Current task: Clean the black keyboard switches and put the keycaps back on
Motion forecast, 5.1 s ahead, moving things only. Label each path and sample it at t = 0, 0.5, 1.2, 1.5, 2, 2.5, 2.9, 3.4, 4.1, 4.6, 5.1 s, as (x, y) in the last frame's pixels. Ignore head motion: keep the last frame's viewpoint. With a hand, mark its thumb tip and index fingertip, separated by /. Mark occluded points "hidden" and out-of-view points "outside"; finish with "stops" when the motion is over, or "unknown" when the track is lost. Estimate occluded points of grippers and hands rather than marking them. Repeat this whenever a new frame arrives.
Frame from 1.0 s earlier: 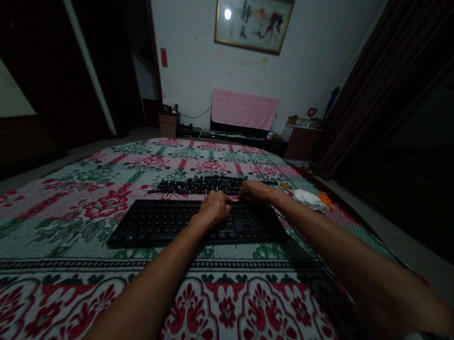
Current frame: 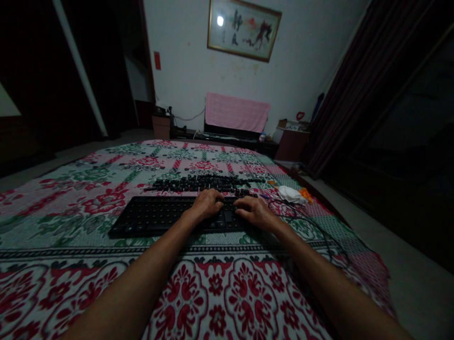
black keycap: (236, 207) (230, 219) stops
left hand: (221, 203)/(224, 199) (225, 219)/(228, 219) (228, 224)/(229, 219) (228, 224)/(229, 221) (223, 217)/(227, 218) (223, 217)/(227, 218) (224, 217)/(227, 219) (224, 218)/(227, 219) (224, 218)/(227, 219) (224, 218)/(228, 220) (229, 223)/(228, 221)
right hand: (239, 211)/(233, 205) (237, 225)/(228, 221) (236, 224)/(229, 219) (237, 224)/(231, 219) (236, 224)/(233, 221) (236, 225)/(234, 222) (235, 225)/(233, 222) (234, 226)/(231, 223) stops

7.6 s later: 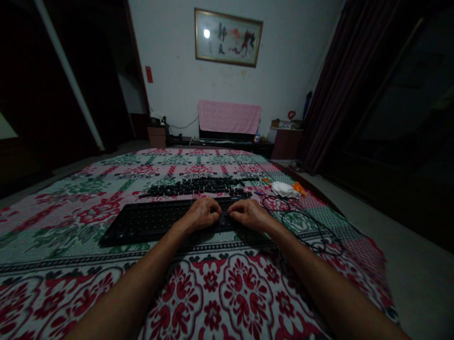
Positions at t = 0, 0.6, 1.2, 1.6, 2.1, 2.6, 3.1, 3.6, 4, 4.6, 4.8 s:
black keycap: hidden (231, 193) (226, 195) (223, 210) (224, 212) (224, 212) (225, 213) (225, 213) (230, 219) stops
left hand: (215, 214)/(220, 214) (208, 207)/(212, 205) (209, 207)/(214, 205) (218, 212)/(221, 209) (221, 215)/(224, 211) (221, 216)/(226, 211) (221, 215)/(225, 210) (222, 215)/(225, 211) (221, 214)/(224, 212) (225, 216)/(225, 214) (228, 219)/(226, 215)
right hand: (234, 212)/(228, 211) (232, 192)/(231, 193) (229, 196)/(225, 195) (228, 214)/(223, 213) (229, 215)/(224, 209) (228, 215)/(224, 212) (229, 215)/(224, 210) (229, 215)/(225, 212) (235, 221)/(231, 218) stops

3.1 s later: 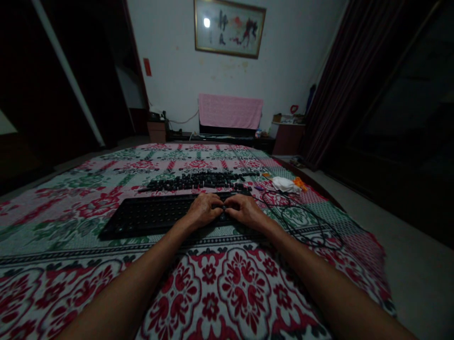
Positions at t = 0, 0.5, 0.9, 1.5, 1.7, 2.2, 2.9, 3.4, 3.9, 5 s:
black keycap: (224, 208) (224, 207) (230, 213) stops
left hand: (221, 210)/(224, 205) (221, 209)/(225, 206) (220, 209)/(224, 207) (224, 211)/(224, 209) (227, 214)/(225, 209) (228, 216)/(225, 210) (228, 217)/(226, 210) (229, 217)/(226, 210) (227, 217)/(225, 210) (225, 216)/(224, 211)
right hand: (228, 210)/(223, 205) (229, 209)/(225, 207) (234, 215)/(231, 213) (234, 219)/(229, 216) stops

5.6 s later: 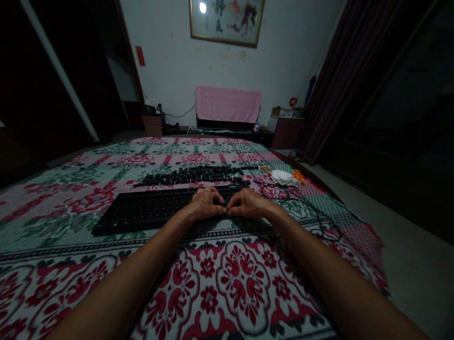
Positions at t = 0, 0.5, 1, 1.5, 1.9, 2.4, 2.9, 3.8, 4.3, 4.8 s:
black keycap: (228, 211) (227, 210) (226, 209) (226, 207) (223, 203) (221, 200) (222, 196) (226, 200) (223, 201) (223, 202)
left hand: (225, 211)/(223, 205) (224, 210)/(222, 203) (217, 207)/(220, 204) (220, 206)/(222, 205) (222, 204)/(221, 207) (221, 198)/(222, 202) (220, 196)/(219, 201) (222, 201)/(223, 202) stops
right hand: (231, 212)/(227, 212) (231, 213)/(227, 212) (231, 213)/(227, 212) (230, 208)/(226, 208) (227, 206)/(222, 204) (226, 203)/(219, 198) (226, 200)/(223, 193) (230, 202)/(226, 204) (227, 202)/(222, 201) (226, 205)/(222, 201)

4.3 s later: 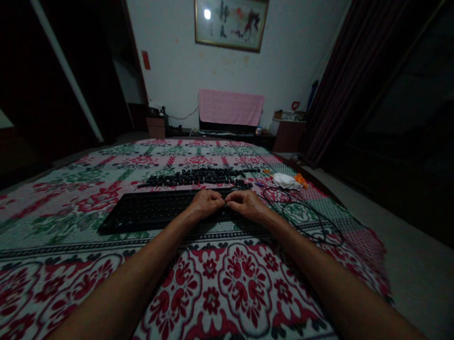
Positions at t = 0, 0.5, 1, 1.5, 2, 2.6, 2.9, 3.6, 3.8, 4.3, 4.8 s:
black keycap: (226, 203) (225, 204) (230, 210) (229, 212) (230, 211) (230, 211) (229, 210) (228, 210) hidden hidden hidden
left hand: (222, 202)/(223, 206) (222, 202)/(223, 205) (221, 201)/(222, 205) (222, 204)/(222, 207) (228, 211)/(226, 209) (226, 211)/(225, 209) (222, 206)/(224, 205) stops
right hand: (229, 204)/(225, 203) (229, 207)/(225, 203) (235, 213)/(231, 210) (233, 215)/(230, 212) (233, 212)/(228, 212) (235, 212)/(228, 212) (235, 211)/(230, 211) (235, 212)/(230, 212) (236, 201)/(231, 202) (243, 197)/(239, 198) (241, 182)/(238, 180)

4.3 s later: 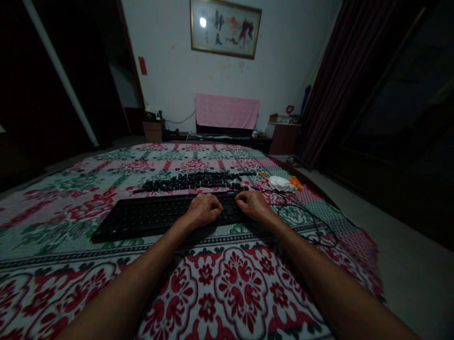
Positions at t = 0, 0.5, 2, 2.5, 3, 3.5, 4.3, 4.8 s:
black keycap: hidden (236, 186) (234, 187) (234, 202) (233, 210) (233, 216) stops
left hand: (219, 210)/(222, 211) (219, 211)/(222, 211) (219, 211)/(222, 212) (219, 210)/(222, 211) (218, 210)/(221, 211) (219, 210)/(222, 211) (230, 213)/(223, 214) (230, 214)/(223, 214)
right hand: (239, 201)/(235, 202) (237, 186)/(234, 184) (235, 189)/(233, 186) (237, 206)/(234, 203) (237, 214)/(233, 211) (236, 218)/(233, 215) stops

